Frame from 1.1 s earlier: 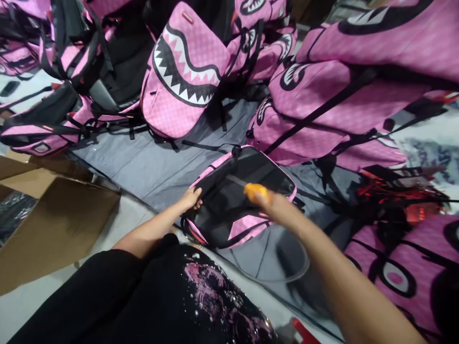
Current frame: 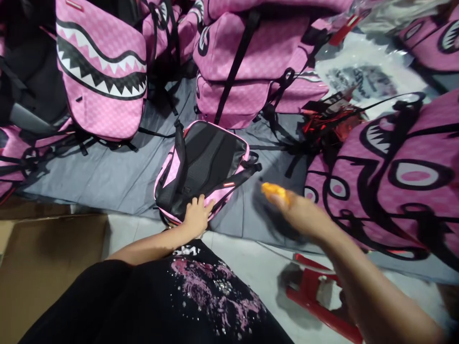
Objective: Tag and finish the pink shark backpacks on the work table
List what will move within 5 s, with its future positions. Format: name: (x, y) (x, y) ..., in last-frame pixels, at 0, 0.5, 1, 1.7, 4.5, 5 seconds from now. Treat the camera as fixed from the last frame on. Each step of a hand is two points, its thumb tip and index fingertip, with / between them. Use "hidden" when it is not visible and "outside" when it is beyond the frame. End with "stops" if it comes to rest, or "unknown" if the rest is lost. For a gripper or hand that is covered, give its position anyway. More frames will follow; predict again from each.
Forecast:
orange air blow gun: (275, 193) (222, 239) (212, 222) (223, 231) hidden hidden
pink shark backpack: (203, 172) (199, 169) (197, 171) (200, 163) (191, 167) (170, 152)
left hand: (209, 214)/(215, 202) (196, 199)/(195, 187) (168, 173)/(178, 181) (170, 167)/(182, 179) (208, 165)/(200, 167) (191, 153)/(181, 164)
right hand: (265, 197)/(272, 203) (220, 244)/(227, 246) (209, 223)/(217, 223) (218, 234)/(224, 233) unknown

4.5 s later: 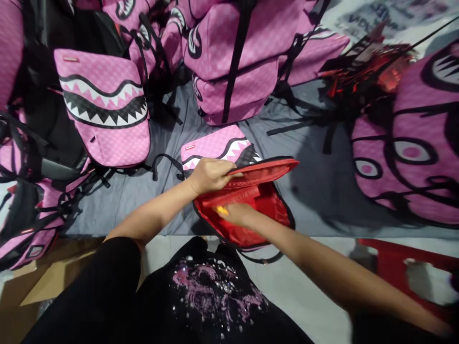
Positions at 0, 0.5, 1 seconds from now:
pink shark backpack: (233, 186) (216, 182) (211, 182)
left hand: (242, 173)/(230, 176) (216, 164)/(208, 179) (215, 157)/(212, 169)

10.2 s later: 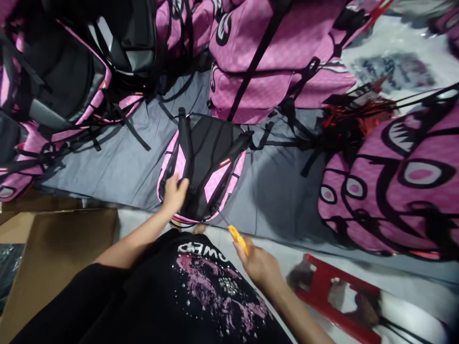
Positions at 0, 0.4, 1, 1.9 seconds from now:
orange air blow gun: (238, 239) (218, 219) (226, 221) (227, 236)
left hand: (188, 182)/(184, 176) (166, 178)/(172, 179) (165, 172)/(174, 181) (166, 174)/(172, 185)
right hand: (238, 242)/(242, 244) (217, 225)/(224, 227) (223, 225)/(229, 225) (223, 238)/(228, 237)

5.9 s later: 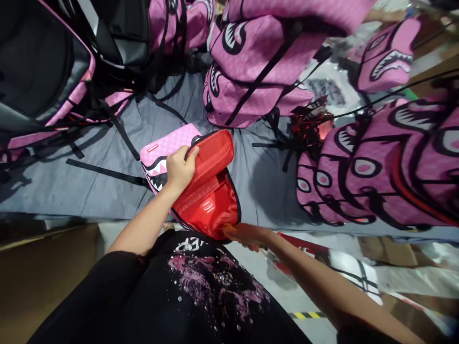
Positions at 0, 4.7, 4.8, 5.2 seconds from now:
orange air blow gun: (229, 230) hidden hidden (198, 127)
pink shark backpack: (192, 182) (290, 148) stops
pink shark backpack: (39, 75) (39, 75) (164, 155) (173, 166)
left hand: (198, 147)/(189, 161) (232, 174)/(222, 163) (216, 174)/(204, 157) (135, 187)/(132, 180)

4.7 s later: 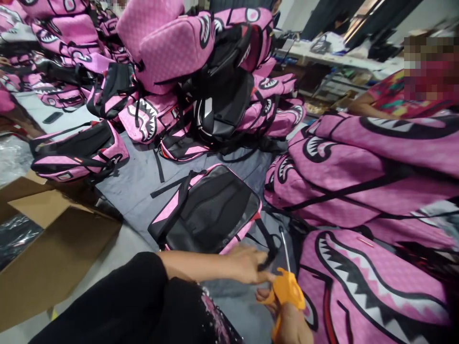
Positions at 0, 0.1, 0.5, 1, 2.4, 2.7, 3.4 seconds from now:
orange air blow gun: hidden hidden (251, 205) (211, 229) (285, 283) (273, 314) (219, 274)
pink shark backpack: (208, 212) (210, 213) (210, 220) (218, 212) (218, 216) stops
left hand: (270, 276)/(263, 253) (251, 261)/(245, 234) (173, 220)/(173, 213) (176, 207)/(181, 213) (224, 258)/(230, 244) (226, 254)/(223, 236) (183, 208)/(192, 212)

